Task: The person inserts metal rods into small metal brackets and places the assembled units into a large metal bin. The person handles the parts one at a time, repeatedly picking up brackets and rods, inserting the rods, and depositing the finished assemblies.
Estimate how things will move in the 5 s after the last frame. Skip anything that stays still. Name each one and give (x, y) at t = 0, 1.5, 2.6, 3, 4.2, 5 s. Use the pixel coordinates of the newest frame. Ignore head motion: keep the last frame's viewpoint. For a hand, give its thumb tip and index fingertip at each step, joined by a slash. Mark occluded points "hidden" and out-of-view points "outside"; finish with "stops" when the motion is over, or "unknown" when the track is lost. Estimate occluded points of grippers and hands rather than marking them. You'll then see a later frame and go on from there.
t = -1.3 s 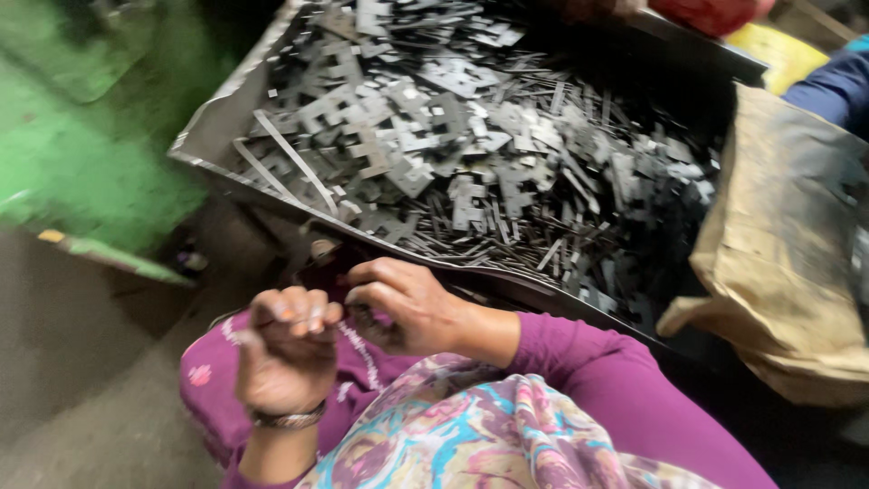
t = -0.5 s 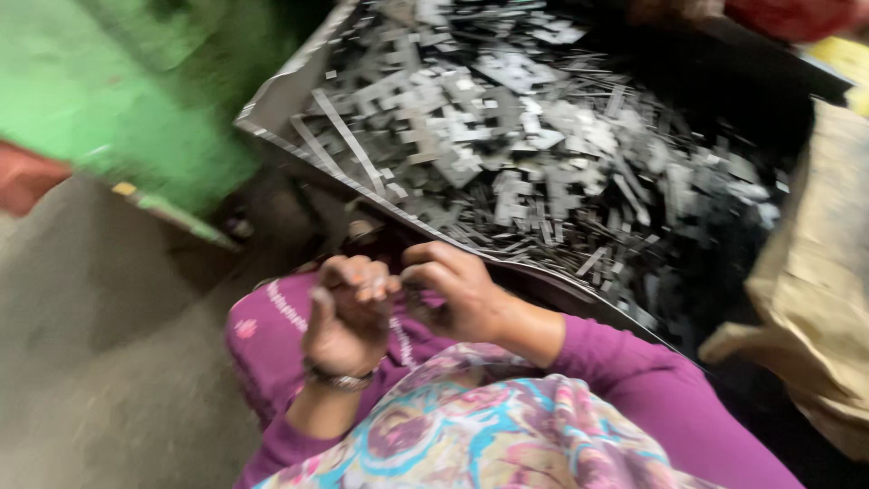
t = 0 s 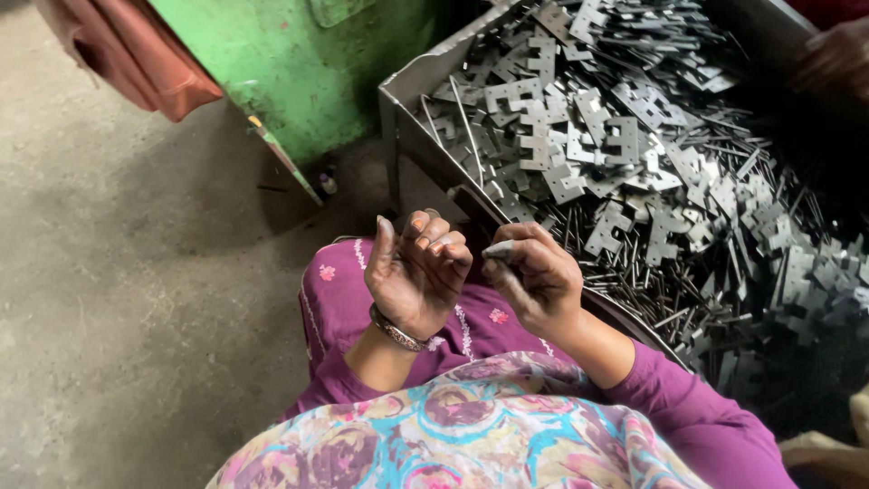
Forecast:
large notched hinge plate: hidden hidden (529, 187) hidden (547, 228) (655, 296)
small notched hinge plate: hidden (645, 282) (638, 286) (609, 315) (642, 294) (653, 309)
left hand: (380, 213)/(414, 230) (533, 226)/(556, 201) (512, 161)/(519, 169) (547, 247)/(551, 246) (560, 225)/(567, 223) (506, 229)/(507, 231)
right hand: (491, 263)/(493, 251) (635, 285)/(642, 267) (630, 302)/(631, 284) (604, 325)/(609, 308) (637, 310)/(644, 288) (666, 327)/(672, 299)

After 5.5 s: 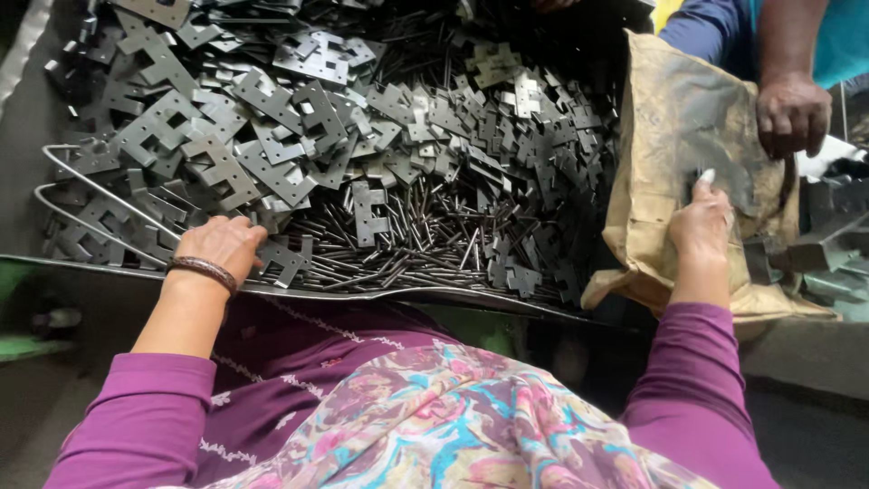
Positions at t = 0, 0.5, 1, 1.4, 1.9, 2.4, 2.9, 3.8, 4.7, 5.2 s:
small notched hinge plate: (575, 218) (695, 203) hidden hidden hidden hidden hidden hidden hidden hidden
large notched hinge plate: hidden (274, 228) (210, 210) (354, 268) (279, 254) (385, 228) (704, 160) hidden hidden hidden
small notched hinge plate: hidden hidden (478, 157) (447, 188) (433, 217) (393, 237) (705, 164) hidden hidden hidden
large notched hinge plate: hidden hidden hidden hidden hidden hidden hidden (258, 278) (97, 253) (220, 297)
small notched hinge plate: (368, 213) (368, 213) (368, 213) (368, 213) (368, 213) (368, 213) (368, 213) (382, 213) (411, 204) (429, 199)
left hand: (259, 257)/(256, 239) (283, 224)/(294, 222) (265, 236)/(265, 205) (334, 274)/(334, 270) (301, 224)/(307, 215) (381, 261)/(355, 232) (304, 280)/(281, 245) (287, 289)/(279, 261) (144, 207)/(151, 180) (262, 235)/(294, 212)
right hand: (695, 196)/(706, 171) (480, 172)/(478, 160) (482, 162)/(480, 147) (469, 179)/(463, 171) (436, 214)/(428, 193) (411, 243)/(393, 210) (686, 188)/(690, 167) (396, 214)/(391, 202) (467, 252)/(439, 213) (439, 208)/(436, 168)

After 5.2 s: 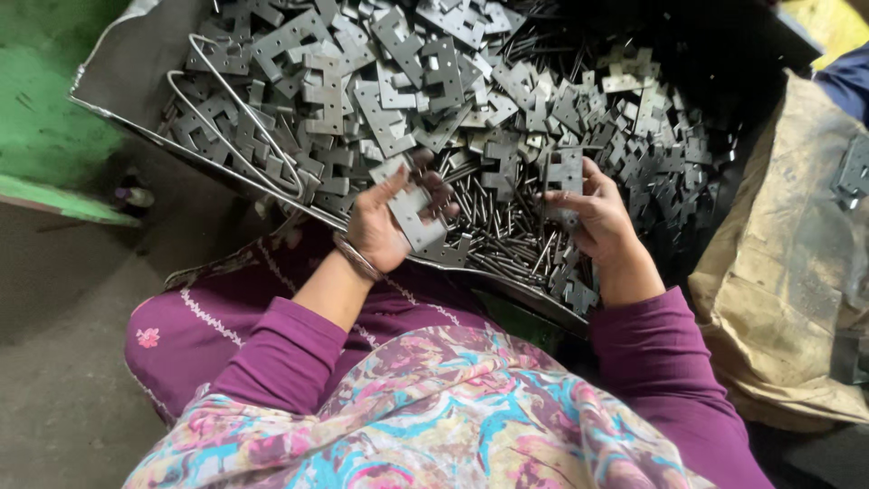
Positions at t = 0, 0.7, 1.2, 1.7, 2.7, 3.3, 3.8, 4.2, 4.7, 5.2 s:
large notched hinge plate: (410, 204) (675, 168) (834, 275) (834, 275) (834, 275) hidden hidden hidden hidden hidden
small notched hinge plate: (562, 183) (671, 182) (830, 280) (830, 280) (830, 280) hidden hidden hidden hidden hidden
large notched hinge plate: (445, 251) hidden hidden (391, 135) (455, 221) (588, 192) (808, 262) (808, 275) hidden hidden
small notched hinge plate: (500, 163) (500, 163) (500, 163) (494, 141) (540, 178) (590, 200) (807, 266) (805, 280) hidden hidden
large notched hinge plate: (394, 197) (394, 197) (394, 197) (394, 197) (394, 197) (405, 202) (412, 204) (447, 210) (464, 162) (438, 198)
small notched hinge plate: hidden hidden hidden hidden hidden hidden hidden (558, 273) (581, 240) (577, 239)
thin metal rod: hidden hidden hidden (419, 133) (460, 234) hidden hidden hidden hidden hidden
left hand: (400, 165)/(428, 154) (484, 253)/(493, 218) (444, 237)/(468, 217) (412, 159)/(420, 115) (451, 192)/(471, 185) (459, 225)/(440, 189) (391, 200)/(396, 194) (447, 197)/(454, 204) (472, 189)/(469, 168) (433, 205)/(434, 194)
right hand: (550, 197)/(558, 158) (679, 200)/(691, 168) (701, 212)/(707, 200) (518, 189)/(492, 178) (526, 212)/(518, 171) (607, 215)/(605, 183) (800, 283)/(829, 243) (557, 281)/(561, 264) (598, 241)/(594, 239) (611, 236)/(613, 221)

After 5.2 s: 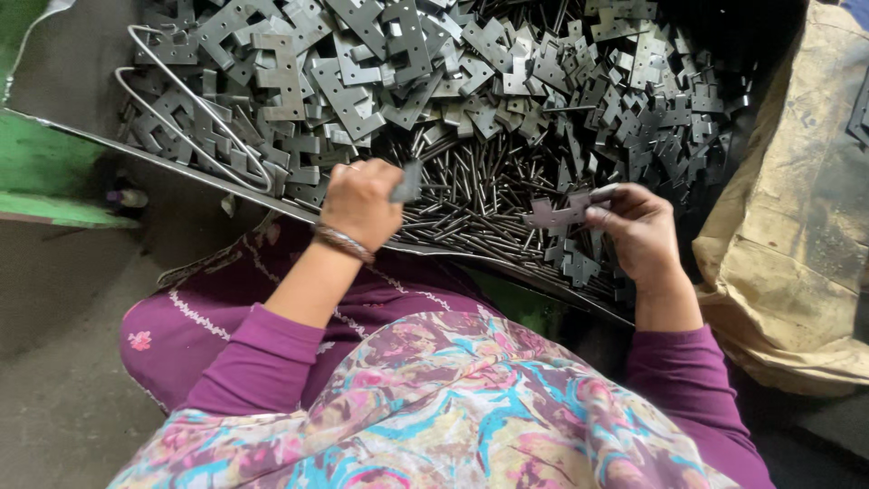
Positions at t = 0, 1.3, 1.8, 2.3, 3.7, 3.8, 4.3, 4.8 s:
large notched hinge plate: (405, 183) (815, 209) (821, 227) (821, 227) (821, 227) (821, 227) hidden hidden
small notched hinge plate: (561, 212) (815, 214) (817, 231) (817, 231) (817, 231) (817, 231) hidden hidden
large notched hinge plate: (345, 101) (328, 85) (365, 153) (470, 214) (514, 188) (519, 196) (819, 229) hidden
small notched hinge plate: hidden hidden hidden (565, 241) (518, 201) (521, 207) (814, 235) hidden
left hand: (402, 192)/(403, 180) (360, 133)/(354, 117) (366, 150)/(378, 150) (449, 213)/(454, 206) (426, 188)/(425, 151) (391, 181)/(399, 145) (386, 175)/(396, 171) (336, 168)/(330, 125)
right hand: (595, 206)/(596, 190) (792, 223)/(829, 178) (541, 243)/(563, 227) (553, 253)/(566, 218) (529, 215)/(532, 179) (539, 219)/(544, 186) (789, 220)/(818, 193) (788, 214)/(816, 186)

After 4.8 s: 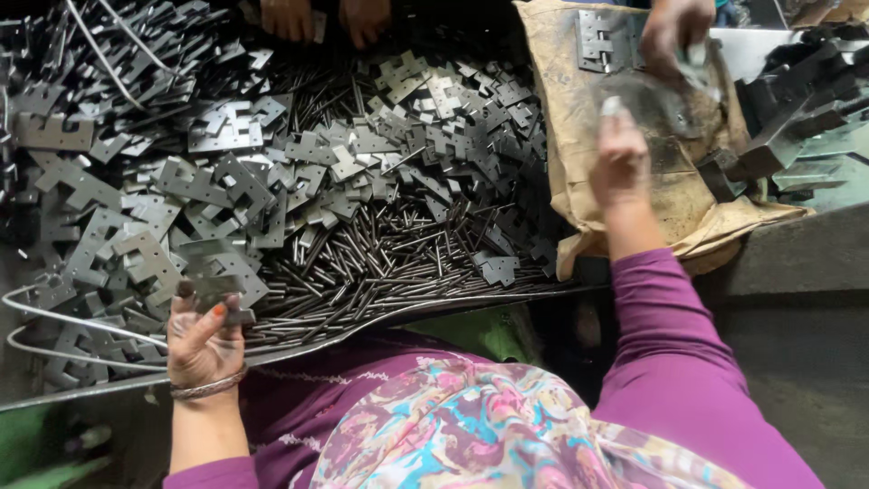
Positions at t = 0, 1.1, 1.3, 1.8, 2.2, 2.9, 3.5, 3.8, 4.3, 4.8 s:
large notched hinge plate: (217, 278) (304, 302) (309, 305) (304, 306) (306, 305) (294, 297) (271, 305) (309, 287) (654, 97) (620, 125)
small notched hinge plate: hidden hidden hidden hidden hidden (432, 191) (387, 202) (322, 290) (657, 102) (621, 131)
large notched hinge plate: hidden hidden hidden hidden hidden hidden hidden (219, 272) (207, 260) (237, 263)
left hand: (223, 311)/(197, 280) (308, 326)/(298, 312) (309, 326)/(300, 315) (310, 331)/(297, 312) (311, 330)/(294, 317) (290, 306)/(290, 296) (282, 281)/(291, 257) (302, 247)/(339, 242) (251, 286)/(246, 273) (266, 252)/(261, 248)
right hand: (614, 133)/(616, 103) (510, 229)/(513, 214) (511, 220)/(510, 205) (487, 255)/(501, 225) (492, 272)/(512, 235) (450, 191)/(448, 171) (407, 200)/(396, 179) (359, 281)/(330, 250) (624, 111)/(637, 77) (413, 190)/(415, 155)

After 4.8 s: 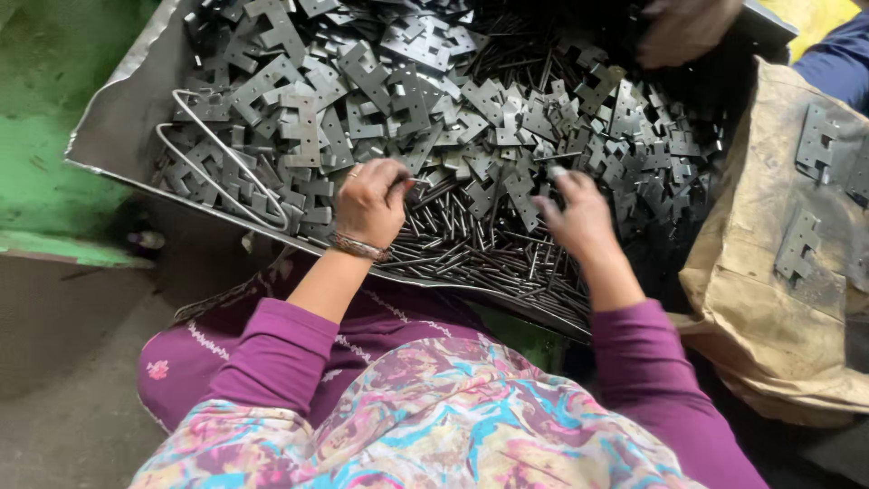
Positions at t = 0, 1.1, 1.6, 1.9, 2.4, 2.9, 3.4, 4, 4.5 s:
large notched hinge plate: (401, 181) (370, 183) (423, 231) (472, 221) (846, 239) (779, 266) (779, 266) hidden hidden
small notched hinge plate: hidden (545, 213) (430, 238) (476, 233) (846, 247) (777, 272) (777, 272) hidden hidden
large notched hinge plate: hidden hidden hidden hidden hidden (364, 198) (354, 214) stops
left hand: (405, 183)/(403, 177) (385, 179)/(384, 178) (432, 195)/(457, 205) (477, 235)/(453, 201) (365, 212)/(363, 198) (406, 227)/(406, 219) (453, 269)/(446, 248) outside outside
right hand: (545, 197)/(565, 168) (562, 191)/(556, 183) (463, 249)/(457, 207) (503, 227)/(493, 201) (794, 223)/(817, 202) (586, 306)/(566, 271) (553, 306)/(543, 303) (442, 265)/(428, 249) (451, 247)/(440, 229)

